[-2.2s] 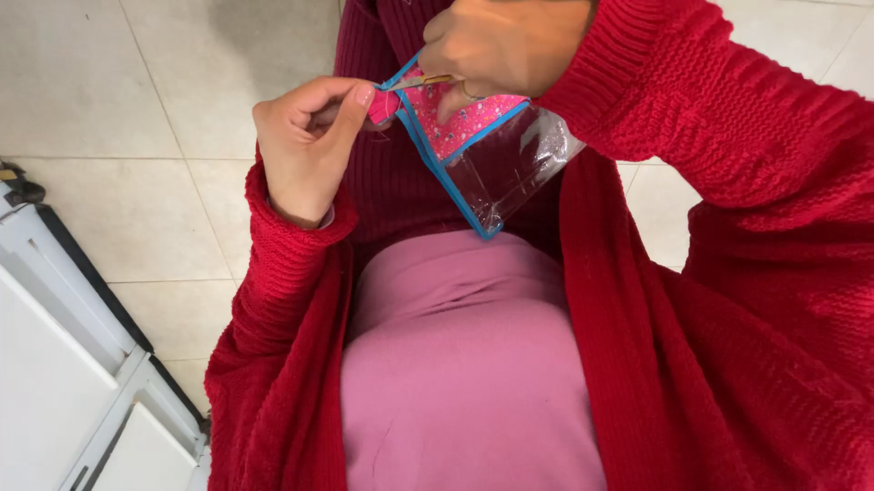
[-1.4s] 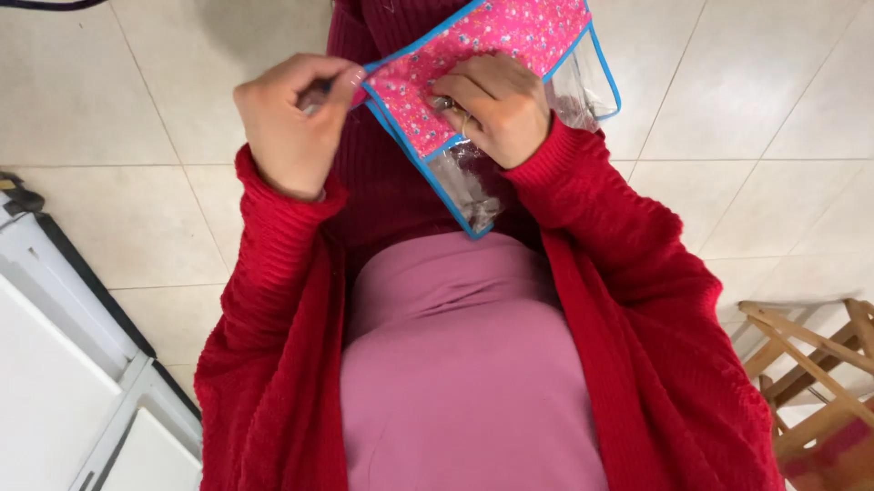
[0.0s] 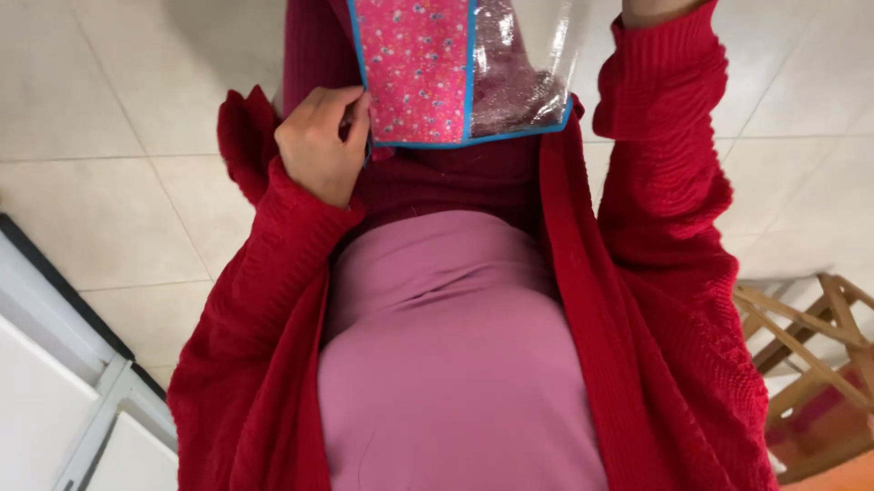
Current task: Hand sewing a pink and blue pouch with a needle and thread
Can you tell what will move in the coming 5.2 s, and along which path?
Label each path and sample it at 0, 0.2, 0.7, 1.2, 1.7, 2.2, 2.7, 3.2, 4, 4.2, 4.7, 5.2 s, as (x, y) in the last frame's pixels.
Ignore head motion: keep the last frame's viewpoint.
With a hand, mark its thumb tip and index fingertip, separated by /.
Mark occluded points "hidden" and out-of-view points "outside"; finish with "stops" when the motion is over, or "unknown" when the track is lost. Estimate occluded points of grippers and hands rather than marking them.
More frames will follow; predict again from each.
pink and clear pouch with blue trim: (457, 61) (450, 75) (465, 83) (465, 80) (463, 85) (462, 86) (462, 82) (438, 83) (462, 78) stops
small metal scissors: hidden hidden (407, 153) (407, 153) (405, 154) (405, 154) (444, 155) (430, 91) (404, 147) stops
left hand: (364, 92)/(362, 92) (365, 101)/(365, 102) (371, 116)/(372, 118) (373, 117)/(376, 122) (374, 119)/(375, 124) (372, 119)/(376, 125) (371, 105)/(371, 108) (347, 86)/(357, 89) (364, 105)/(372, 113) stops

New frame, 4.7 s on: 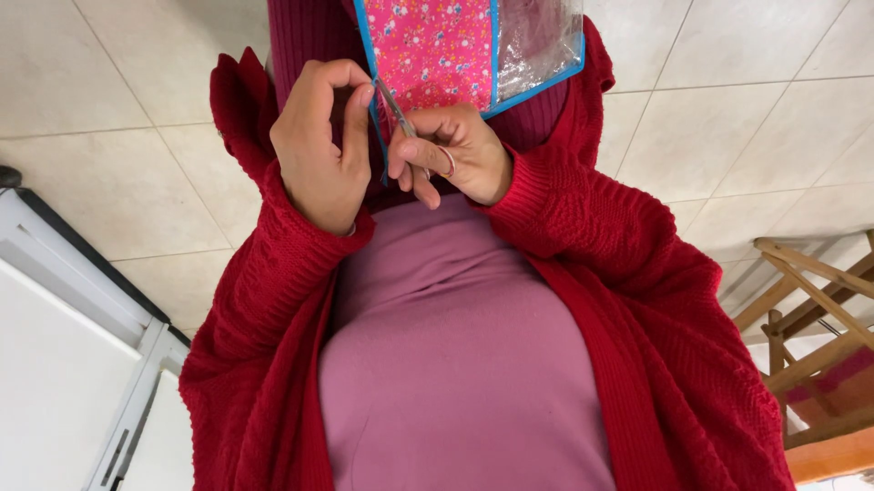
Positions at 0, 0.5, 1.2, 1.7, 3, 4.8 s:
pink and clear pouch with blue trim: (471, 45) (472, 45) (459, 51) (470, 45) (507, 128) hidden
small metal scissors: (407, 127) (406, 126) (458, 61) (422, 123) (585, 184) outside
left hand: (357, 83)/(366, 92) (357, 85)/(367, 94) (363, 71)/(354, 58) (380, 110)/(379, 87) (366, 186)/(411, 162) unknown
right hand: (396, 146)/(398, 172) (396, 143)/(399, 170) (418, 52)/(423, 52) (402, 128)/(410, 122) (489, 188)/(544, 171) outside

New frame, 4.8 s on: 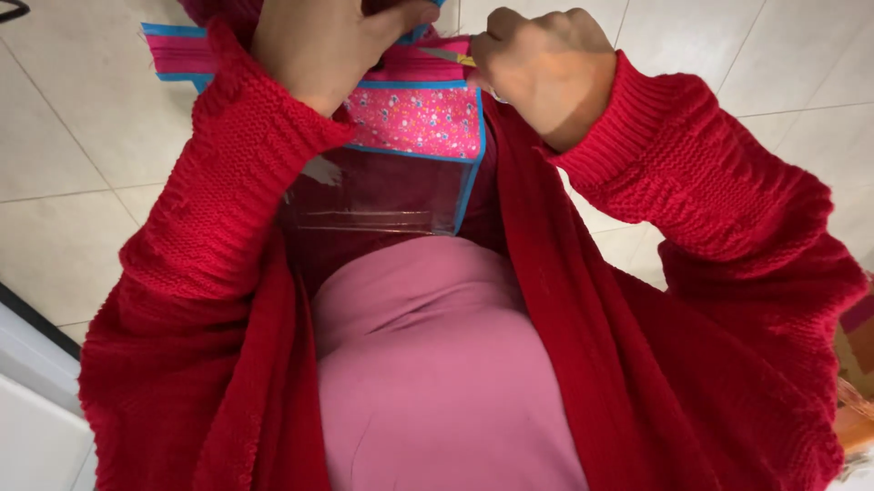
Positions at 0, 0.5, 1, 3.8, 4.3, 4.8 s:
pink and clear pouch with blue trim: hidden hidden (399, 134) (385, 104) (366, 116) (357, 179)
small metal scissors: (464, 60) (470, 49) (478, 32) (475, 65) hidden hidden
right hand: (468, 70)/(497, 57) (480, 71)/(515, 47) (482, 81)/(514, 52) (449, 61)/(482, 16) (431, 55)/(394, 20) unknown

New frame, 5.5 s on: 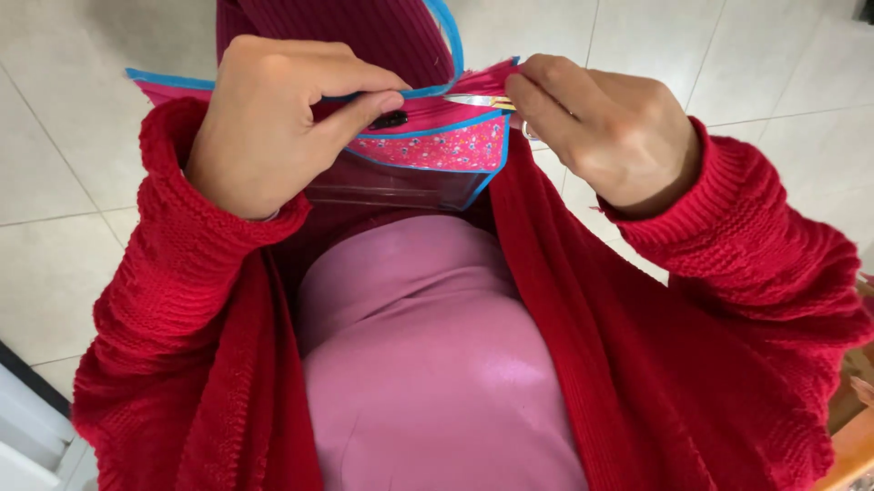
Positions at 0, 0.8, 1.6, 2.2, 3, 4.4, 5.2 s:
pink and clear pouch with blue trim: (403, 150) (403, 164) (403, 163) (372, 229) (349, 276) (348, 317) (347, 330)
small metal scissors: (498, 102) (477, 93) (479, 107) (540, 144) (514, 258) (365, 263) (355, 250)
left hand: (401, 93)/(410, 94) (395, 97)/(413, 98) (412, 112)/(420, 110) (237, 224)/(228, 192) (260, 256)/(245, 261) (260, 303)/(263, 291) (273, 319)/(278, 306)
right hand: (527, 89)/(514, 80) (502, 76)/(489, 65) (506, 99)/(486, 80) (531, 154)/(552, 134) (500, 230)/(481, 251) (336, 273)/(372, 260) (337, 259)/(396, 240)

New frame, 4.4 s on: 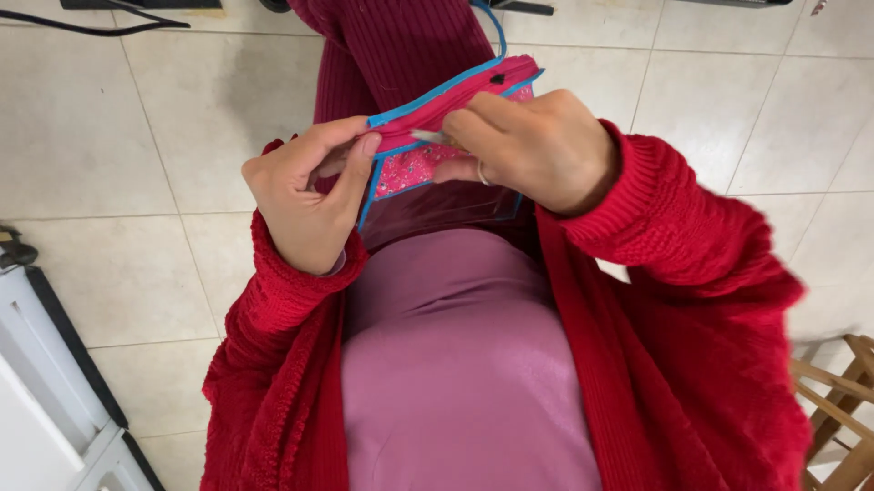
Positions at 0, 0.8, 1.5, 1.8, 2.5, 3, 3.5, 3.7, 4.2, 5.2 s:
pink and clear pouch with blue trim: (440, 161) (441, 165) (446, 165) (447, 166) (433, 148) (443, 103) (449, 68) (446, 90) (449, 102) (460, 112)
small metal scissors: (448, 140) (438, 135) (441, 140) (439, 141) hidden hidden hidden (436, 61) (456, 151) (430, 185)
left hand: (371, 133)/(373, 128) (382, 142)/(386, 134) (393, 148)/(397, 140) (395, 149)/(397, 143) (340, 100)/(335, 74) (324, 101)/(302, 65) (411, 141)/(394, 110) (414, 148)/(400, 115) (420, 161)/(391, 118) (403, 153)/(406, 154)
right hand: (422, 163)/(454, 130) (424, 142)/(471, 126) (427, 149)/(483, 135) (425, 157)/(477, 135) (491, 94)/(501, 58) (542, 52)/(574, 43) (435, 32)/(425, 35) (414, 77)/(400, 87) (433, 142)/(431, 113) (430, 204)/(418, 200)

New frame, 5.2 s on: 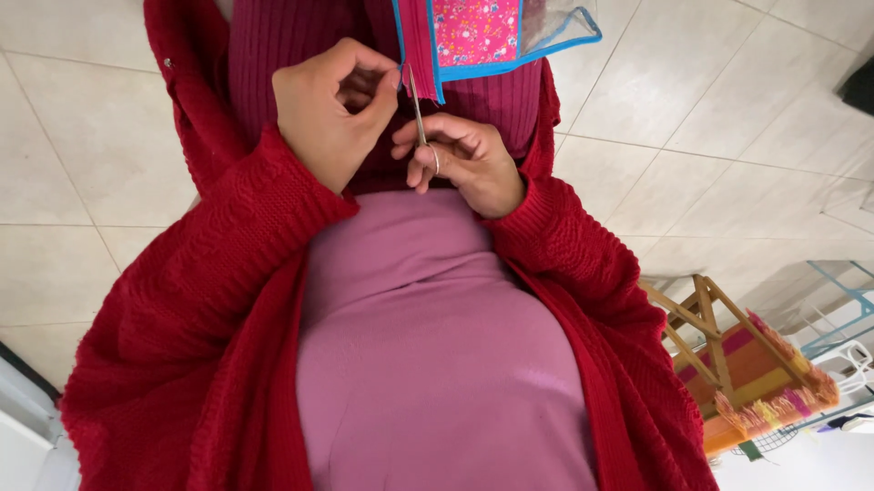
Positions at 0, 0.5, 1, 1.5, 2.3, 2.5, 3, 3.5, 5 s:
left hand: (391, 74)/(395, 77) (398, 83)/(395, 87) (398, 86)/(396, 90) (397, 85)/(394, 89) (397, 83)/(394, 89) (398, 84)/(396, 90) (397, 86)/(394, 91) (398, 93)/(395, 95) (402, 69)/(408, 78)
right hand: (416, 155)/(398, 142) (423, 155)/(410, 155) (429, 150)/(412, 154) (431, 154)/(411, 156) (433, 148)/(412, 154) (430, 145)/(412, 151) (429, 142)/(409, 147) (426, 138)/(411, 143) (431, 145)/(409, 149)

